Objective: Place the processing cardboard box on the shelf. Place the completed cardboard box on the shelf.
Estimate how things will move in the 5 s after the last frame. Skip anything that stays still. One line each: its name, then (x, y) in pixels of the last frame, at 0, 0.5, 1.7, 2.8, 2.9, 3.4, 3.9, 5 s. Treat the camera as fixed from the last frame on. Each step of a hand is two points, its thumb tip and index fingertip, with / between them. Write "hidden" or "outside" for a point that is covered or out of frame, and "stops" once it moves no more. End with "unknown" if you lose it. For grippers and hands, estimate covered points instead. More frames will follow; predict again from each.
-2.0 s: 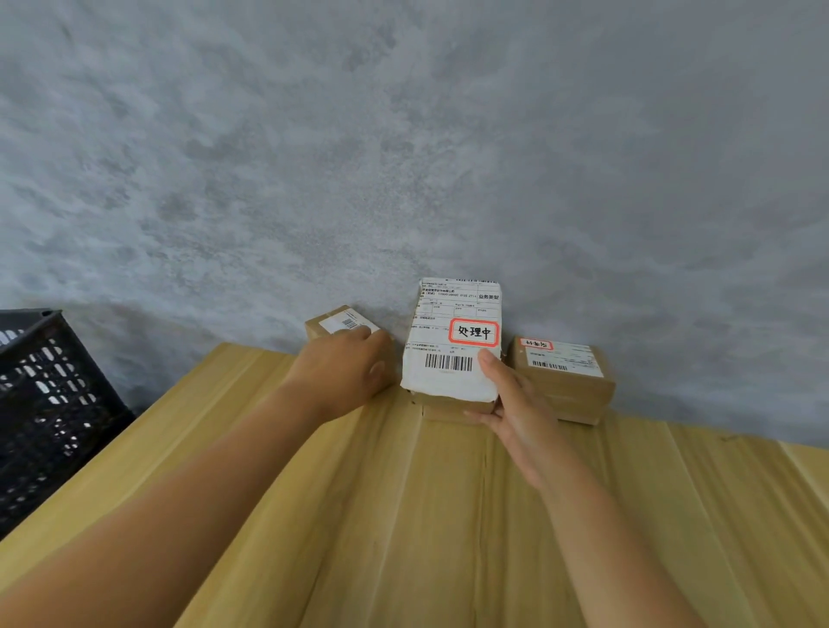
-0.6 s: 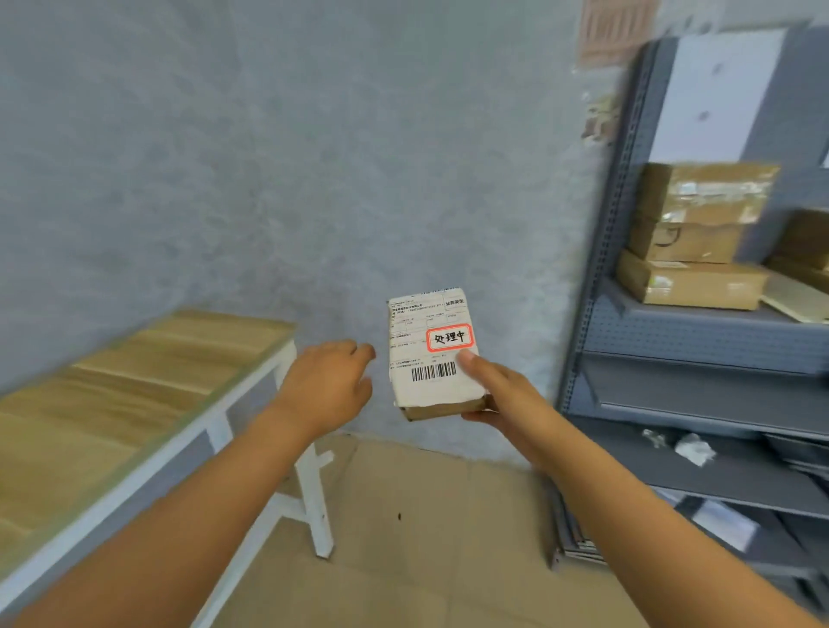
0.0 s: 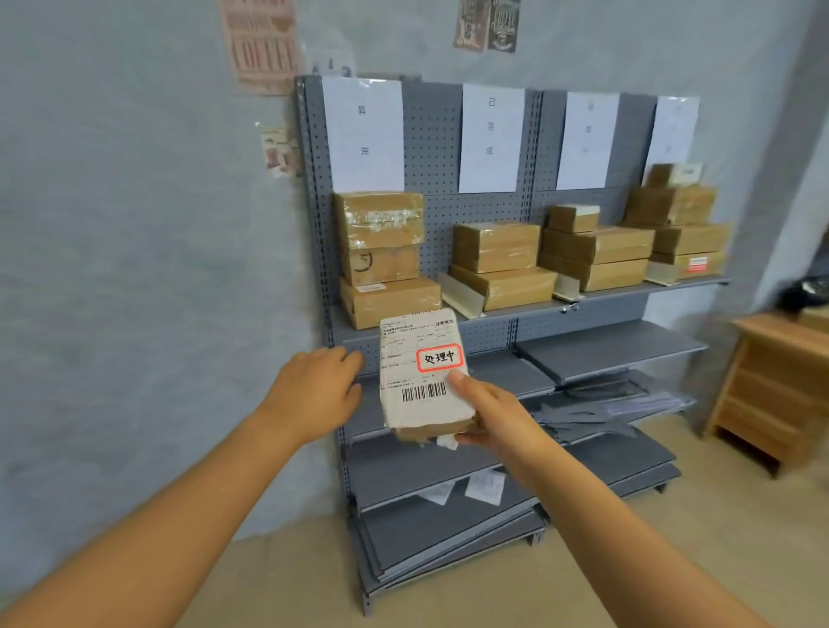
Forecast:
small cardboard box labeled 处理中 (processing): (425, 374) (497, 286) (678, 255) (617, 209) (610, 211) (638, 206) hidden hidden
left hand: (358, 378)/(356, 364) (440, 290)/(439, 279) (637, 249)/(632, 242) (591, 229)/(583, 226) (590, 228)/(581, 224) (588, 237)/(575, 233) (556, 284)/(537, 277) outside
right hand: (449, 373)/(441, 385) (522, 281)/(506, 298) (702, 246)/(684, 259) (616, 201)/(611, 212) (611, 203)/(604, 215) (606, 212)/(597, 201) (556, 285)/(534, 270) outside

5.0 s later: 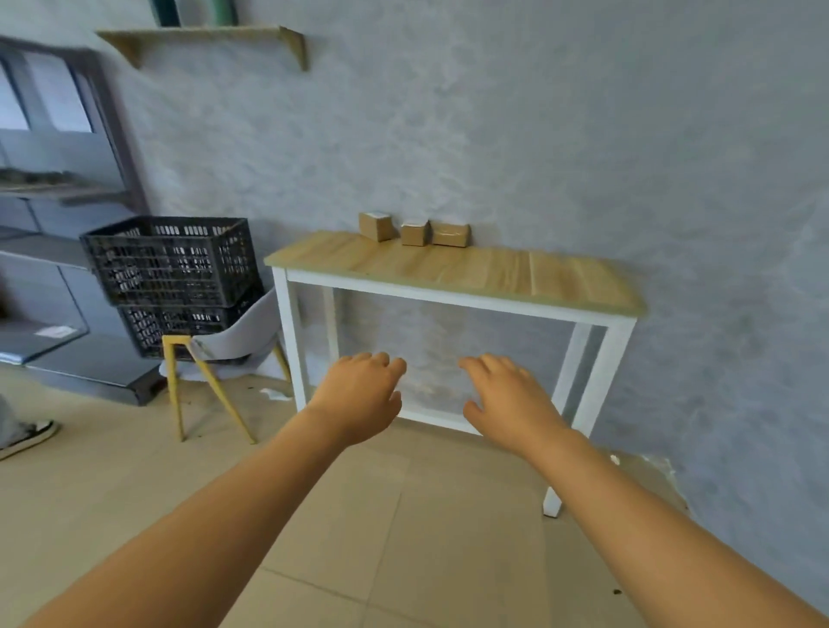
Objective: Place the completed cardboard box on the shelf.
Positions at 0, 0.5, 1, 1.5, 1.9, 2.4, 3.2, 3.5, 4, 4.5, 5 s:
narrow cardboard box labeled 已完成 (completed): (414, 233) (414, 233) (414, 233) (414, 233) (414, 233) (410, 232) (406, 231) (407, 224) (416, 217) (419, 234) (444, 237)
left hand: (400, 382)/(401, 366) (376, 273)/(377, 265) (387, 241)/(388, 235) (380, 230)/(381, 228) (386, 230)/(386, 230) (386, 233)/(388, 233) (380, 234)/(383, 231) (383, 230)/(385, 229) (390, 229)/(391, 228) (393, 235)/(400, 231) (416, 240)/(426, 235)
right hand: (473, 394)/(461, 360) (411, 281)/(410, 262) (416, 252)/(418, 240) (411, 233)/(416, 226) (419, 224)/(431, 229) (405, 230)/(410, 234) (401, 230)/(407, 229) (400, 224)/(406, 224) (411, 220)/(419, 217) (414, 232)/(429, 234) (437, 235)/(461, 232)

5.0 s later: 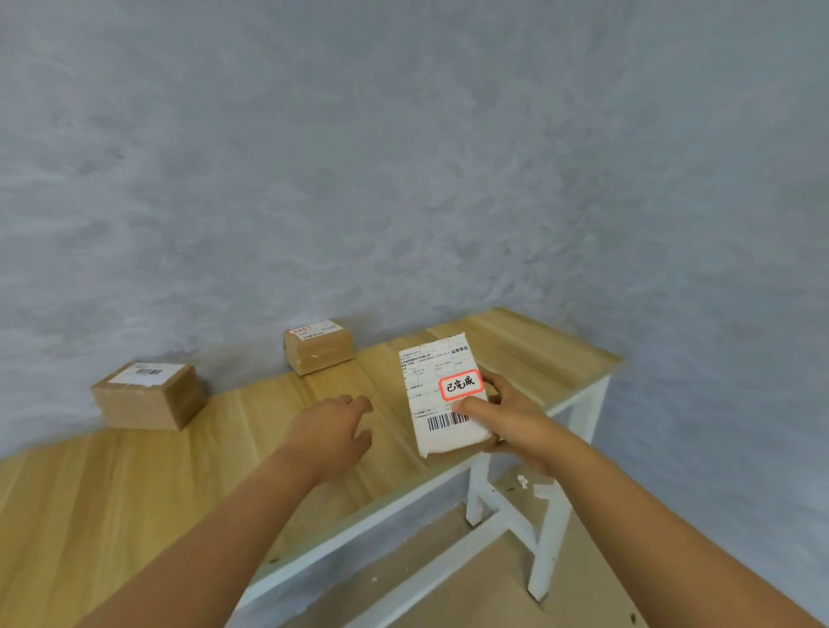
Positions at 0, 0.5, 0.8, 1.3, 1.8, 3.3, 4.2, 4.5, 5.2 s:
narrow cardboard box labeled 已完成 (completed): (446, 396) (760, 477) outside hidden hidden hidden hidden hidden hidden
left hand: (373, 423)/(376, 397) (653, 464)/(651, 434) outside outside unknown
right hand: (454, 406)/(469, 373) (787, 490)/(791, 458) outside unknown

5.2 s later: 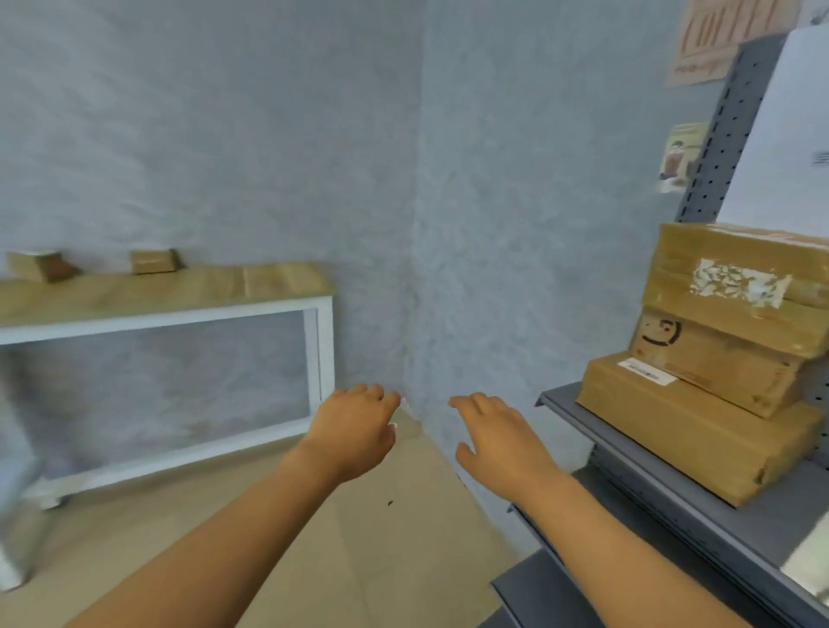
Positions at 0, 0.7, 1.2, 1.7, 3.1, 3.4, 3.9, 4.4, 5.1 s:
cardboard box with two white labels, marked 已完成 (completed): (43, 265) (43, 265) (43, 265) (43, 265) (28, 261) (11, 266) (11, 274) (0, 280) (31, 254)
left hand: (393, 416)/(396, 395) (141, 347)/(142, 339) (107, 304)/(105, 298) (58, 278)/(56, 274) outside outside outside outside outside/(1, 253)
right hand: (459, 434)/(448, 393) (190, 338)/(187, 317) (152, 296)/(149, 284) (104, 274)/(101, 264) (22, 259)/(44, 261) (8, 271)/(32, 260) (17, 265)/(35, 265) (7, 268)/(18, 277) (37, 244)/(60, 253)

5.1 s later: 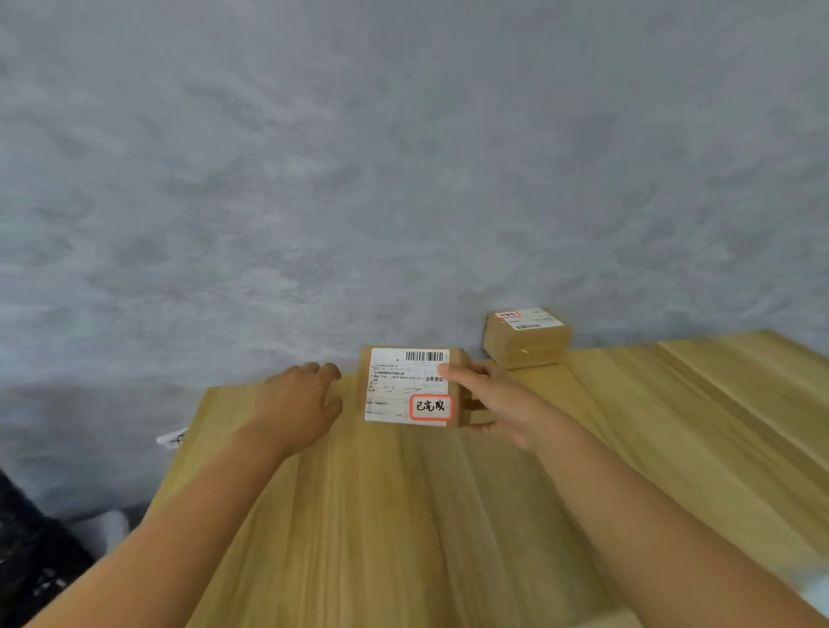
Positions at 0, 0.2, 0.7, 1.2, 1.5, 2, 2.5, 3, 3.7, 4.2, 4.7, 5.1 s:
cardboard box with two white labels, marked 已完成 (completed): (413, 386) (522, 396) outside hidden hidden hidden hidden hidden hidden hidden hidden hidden
left hand: (339, 389)/(341, 365) (436, 398)/(433, 371) outside outside unknown
right hand: (436, 369)/(450, 372) (561, 381)/(563, 394) outside unknown

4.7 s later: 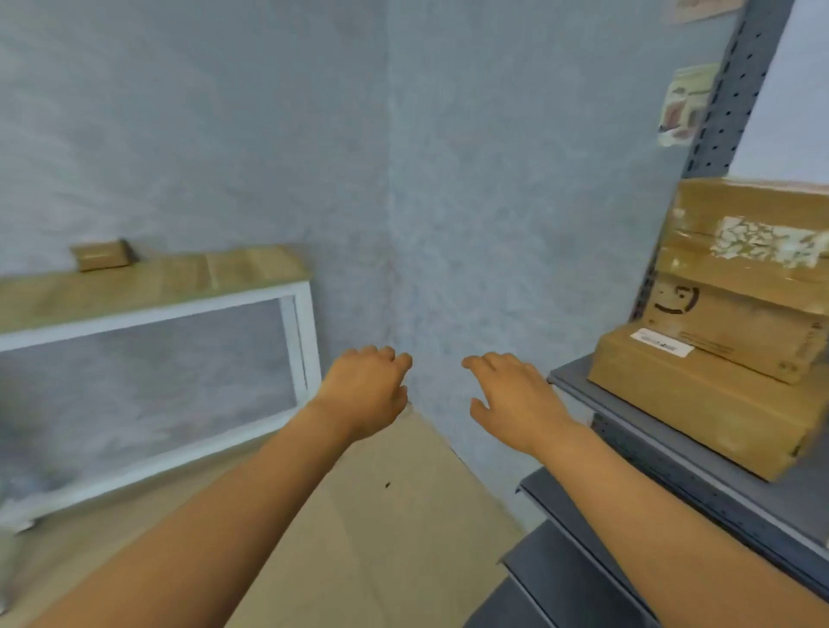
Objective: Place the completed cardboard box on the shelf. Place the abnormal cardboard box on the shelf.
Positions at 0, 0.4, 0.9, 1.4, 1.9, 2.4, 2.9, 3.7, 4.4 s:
cardboard box labeled 异常件 (abnormal): (102, 254) (102, 254) (102, 254) (102, 254) (102, 254) (103, 255) (98, 250) (140, 233) (261, 270)
left hand: (405, 379)/(403, 361) (209, 349)/(213, 337) (119, 306)/(119, 299) (58, 281)/(57, 276) (50, 265)/(51, 262) (54, 262)/(54, 261) (54, 264)/(56, 262) (119, 256)/(130, 250) (248, 277)/(265, 272)
right hand: (472, 390)/(463, 353) (277, 348)/(276, 319) (172, 300)/(166, 285) (114, 279)/(111, 269) (111, 263)/(114, 255) (110, 238)/(126, 256) (99, 243)/(119, 246) (150, 235)/(171, 228) (269, 272)/(298, 268)

